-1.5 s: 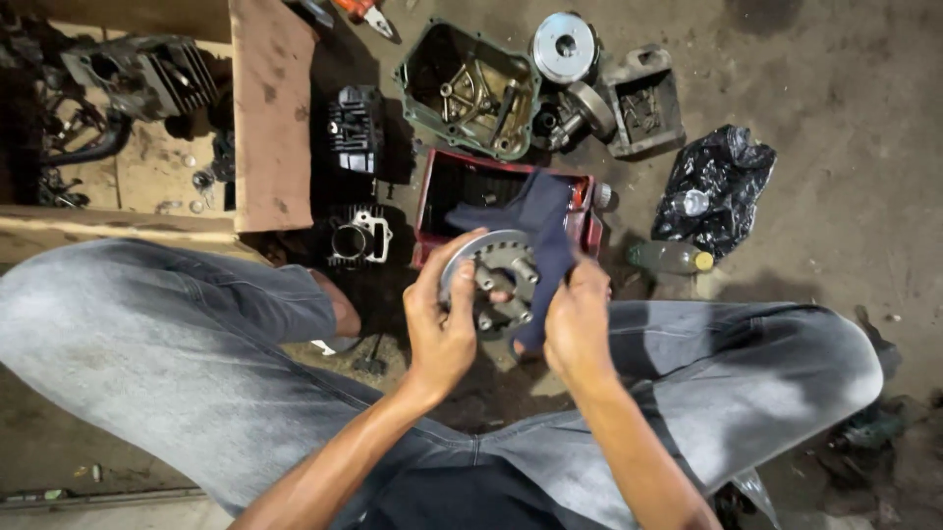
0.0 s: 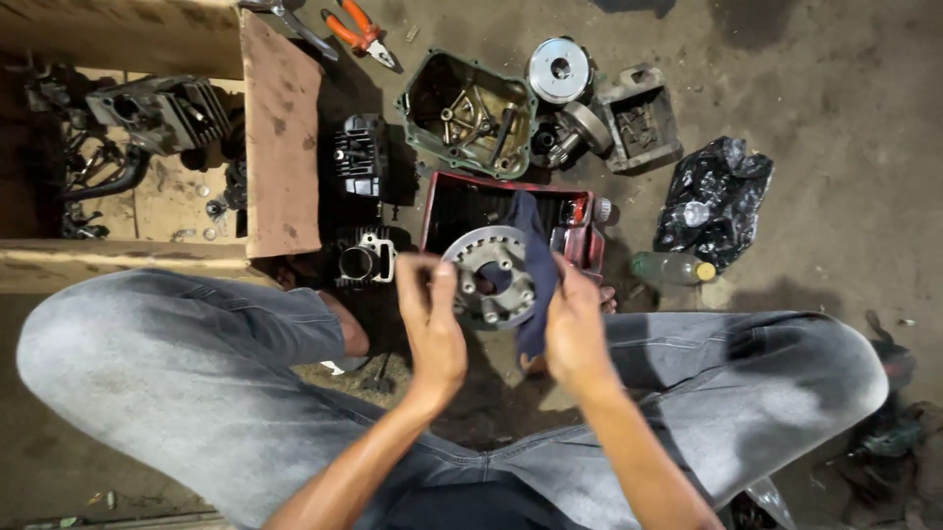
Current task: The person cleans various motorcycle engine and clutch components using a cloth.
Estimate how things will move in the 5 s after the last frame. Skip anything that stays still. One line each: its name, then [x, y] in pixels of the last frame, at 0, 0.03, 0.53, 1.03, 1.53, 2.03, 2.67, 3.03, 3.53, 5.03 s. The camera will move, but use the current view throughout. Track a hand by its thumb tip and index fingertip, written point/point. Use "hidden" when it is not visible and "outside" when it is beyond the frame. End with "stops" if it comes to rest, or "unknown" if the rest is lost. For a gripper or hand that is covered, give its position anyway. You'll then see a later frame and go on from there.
dark blue cloth: [535, 272] [538, 268] [528, 286] [540, 265] [557, 261] [541, 252] [534, 257] [534, 248] [497, 272] [447, 275]
toothed clutch plate with posts: [491, 277] [495, 277] [480, 278] [501, 283] [522, 283] [495, 272] [490, 272] [505, 286] [464, 252] [423, 290]
left hand: [443, 265]/[444, 270] [451, 264]/[450, 267] [427, 251]/[439, 260] [505, 274]/[484, 233] [513, 277]/[499, 226] [490, 288]/[465, 250] [460, 254]/[460, 261] [467, 254]/[472, 262] [470, 252]/[462, 214] [400, 248]/[459, 242]
right hand: [546, 275]/[526, 252] [552, 275]/[531, 249] [532, 295]/[519, 268] [562, 267]/[525, 259] [576, 257]/[551, 242] [553, 266]/[539, 251] [557, 280]/[546, 254] [565, 260]/[534, 255] [506, 314]/[504, 279] [449, 330]/[439, 279]

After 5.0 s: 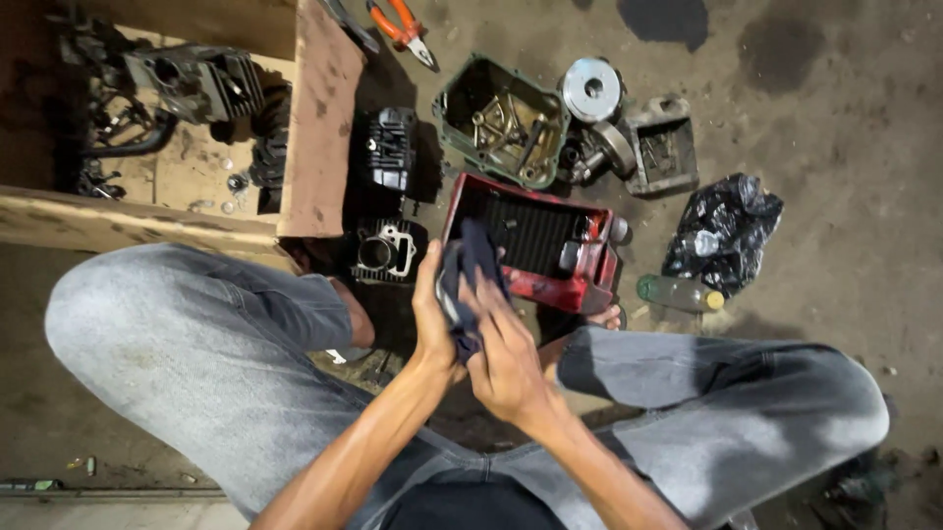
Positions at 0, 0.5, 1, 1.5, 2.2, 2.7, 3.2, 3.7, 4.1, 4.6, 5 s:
dark blue cloth: [476, 280] [582, 312] [550, 295] [536, 323] [525, 303] [531, 315] [595, 370] [593, 362] [579, 313] [565, 321] [564, 301]
toothed clutch plate with posts: [449, 291] [441, 226] [245, 139] [284, 136] [277, 213] stops
smooth silver disc with holes: [592, 88] [592, 88] [592, 88] [592, 88] [592, 88] [592, 88] [494, 58] [481, 29] [507, 251] [506, 340] [508, 329]
left hand: [430, 248]/[486, 248] [423, 177]/[433, 187] [298, 163]/[213, 151] [313, 179]/[264, 159] [227, 124]/[179, 125] [478, 122]/[474, 93] [481, 97]/[490, 74] [498, 93]/[486, 45] [499, 323]/[503, 253] [408, 296]/[459, 256] [467, 294]/[514, 271]
right hand: [471, 335]/[468, 284] [651, 282]/[575, 265] [546, 299]/[548, 280] [542, 308]/[550, 305] [581, 277]/[537, 262] [580, 306]/[553, 283] [638, 386]/[623, 365] [643, 366]/[628, 334] [610, 317]/[589, 292] [562, 315]/[548, 304] [564, 297]/[541, 289]

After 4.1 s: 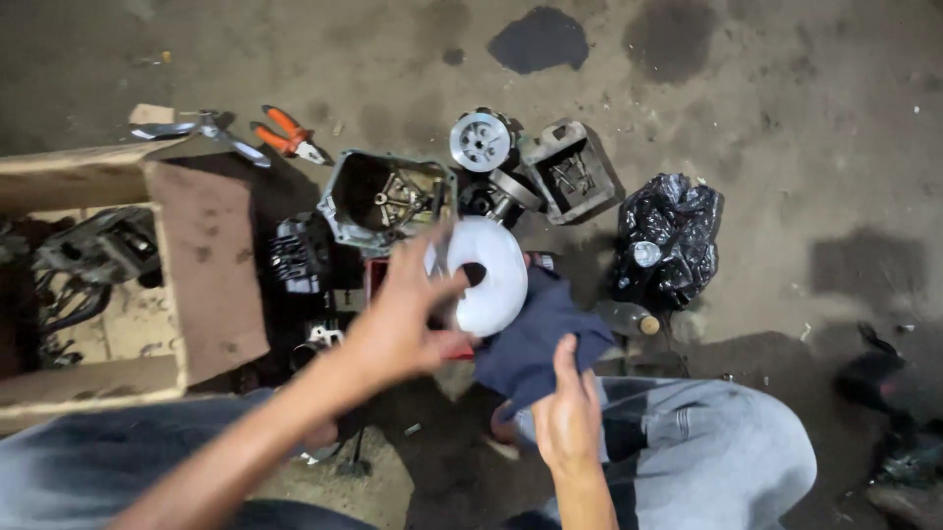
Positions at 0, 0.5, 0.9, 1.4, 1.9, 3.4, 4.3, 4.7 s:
dark blue cloth: [542, 339] [530, 347] [529, 328] [587, 311] [495, 332] [567, 351] [496, 347] [496, 339]
smooth silver disc with holes: [476, 275] [466, 377] [469, 367] [414, 390] [436, 368] [477, 367] [451, 340] [461, 358]
left hand: [467, 344]/[473, 279] [384, 315]/[433, 281] [439, 317]/[484, 297] [388, 296]/[463, 276] [414, 299]/[471, 275] [438, 301]/[501, 287] [452, 317]/[505, 300] [458, 322]/[502, 304]
right hand: [570, 342]/[552, 320] [527, 340]/[515, 330] [529, 324]/[509, 316] [624, 330]/[605, 303] [475, 405]/[508, 342] [519, 404]/[533, 348] [462, 418]/[459, 352] [458, 412]/[449, 343]

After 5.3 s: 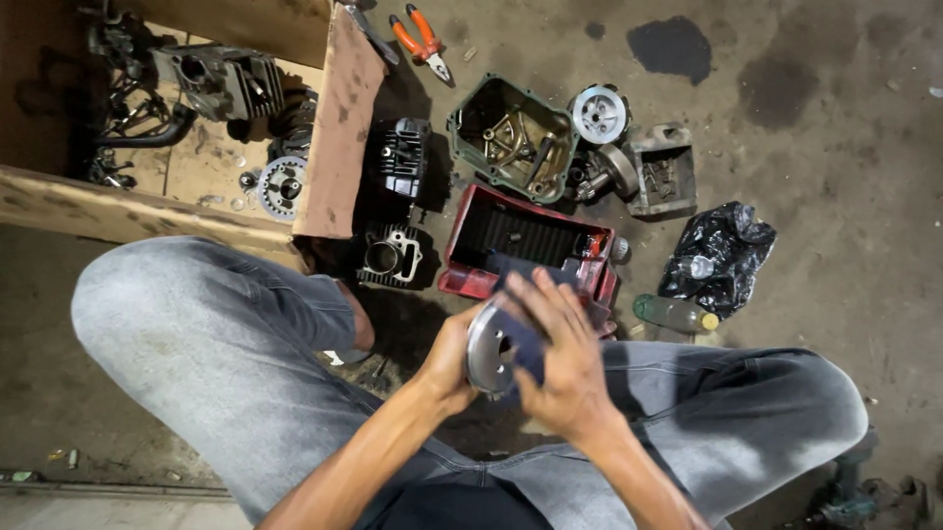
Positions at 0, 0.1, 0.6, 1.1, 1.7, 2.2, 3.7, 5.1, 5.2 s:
dark blue cloth: [525, 317] [509, 308] [539, 321] [537, 294] [502, 312] [557, 311] [545, 328] [521, 295] [522, 307]
smooth silver disc with holes: [495, 347] [478, 360] [507, 350] [497, 323] [468, 289] [484, 304] [463, 291] [478, 306] [477, 300]
left hand: [488, 302]/[514, 307] [479, 309]/[510, 314] [500, 306]/[527, 312] [472, 281]/[510, 280] [451, 269]/[496, 248] [457, 272]/[497, 243] [436, 268]/[461, 225] [466, 282]/[492, 253] [459, 273]/[490, 242]
right hand: [515, 348]/[509, 296] [495, 366]/[490, 314] [526, 348]/[523, 307] [520, 350]/[529, 285] [464, 420]/[458, 342] [546, 322]/[547, 270] [575, 334]/[540, 329] [498, 325]/[514, 267] [504, 335]/[516, 280]

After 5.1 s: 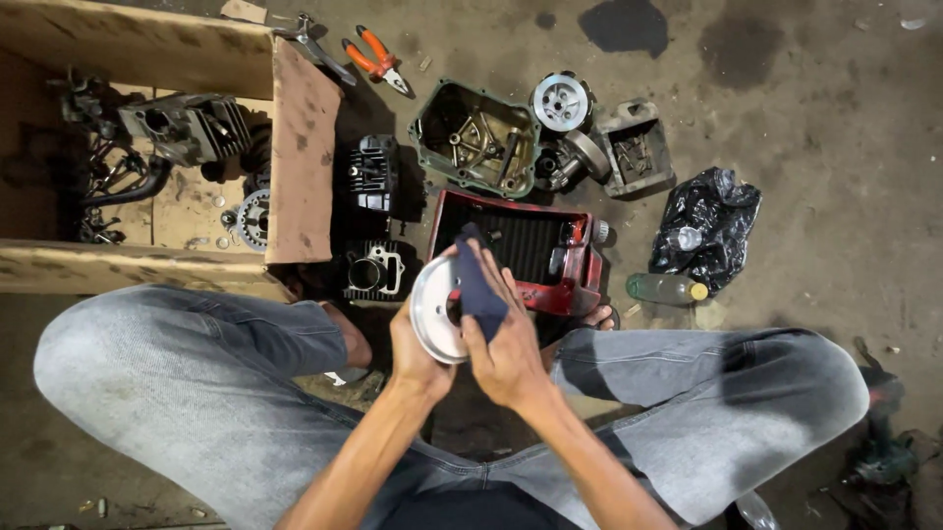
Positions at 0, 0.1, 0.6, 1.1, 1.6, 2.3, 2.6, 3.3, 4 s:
dark blue cloth: [480, 289] [484, 300] [452, 312] [476, 298] [481, 304] [500, 305] [496, 301] [503, 326] [494, 382]
smooth silver disc with holes: [446, 306] [443, 300] [456, 275] [452, 321] [460, 325] [472, 331] [461, 360] [449, 306] [430, 296]
left hand: [430, 284]/[453, 251] [420, 276]/[449, 241] [424, 278]/[457, 243] [441, 284]/[471, 271] [446, 299]/[496, 273] [455, 292]/[482, 287] [465, 290]/[505, 267] [415, 277]/[458, 255] [397, 271]/[435, 244]
right hand: [461, 322]/[471, 262] [469, 332]/[475, 274] [431, 383]/[415, 317] [471, 322]/[455, 259] [473, 372]/[437, 321] [486, 325]/[482, 280] [468, 362]/[444, 326] [497, 360]/[501, 309] [502, 402]/[505, 360]

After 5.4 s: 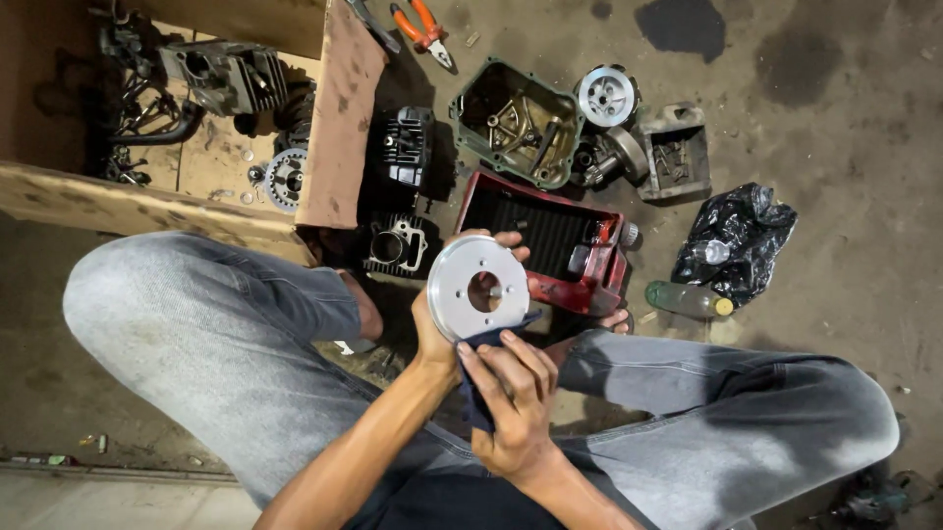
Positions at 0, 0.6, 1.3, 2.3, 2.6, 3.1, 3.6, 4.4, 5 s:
dark blue cloth: [483, 368] [495, 360] [500, 361] [512, 283] [506, 300] [510, 298] [514, 302] [592, 339] [558, 346]
left hand: [449, 262]/[483, 234] [444, 263]/[476, 234] [443, 262]/[476, 236] [458, 280]/[488, 258] [464, 299]/[488, 299] [444, 280]/[472, 265] [460, 276]/[489, 262] [467, 263]/[506, 239] [470, 267]/[508, 243]
right hand: [479, 404]/[473, 346] [493, 381]/[490, 329] [507, 378]/[497, 328] [472, 346]/[477, 280] [437, 378]/[440, 307] [460, 353]/[453, 287] [464, 367]/[453, 300] [653, 337]/[624, 282] [581, 330]/[564, 313]

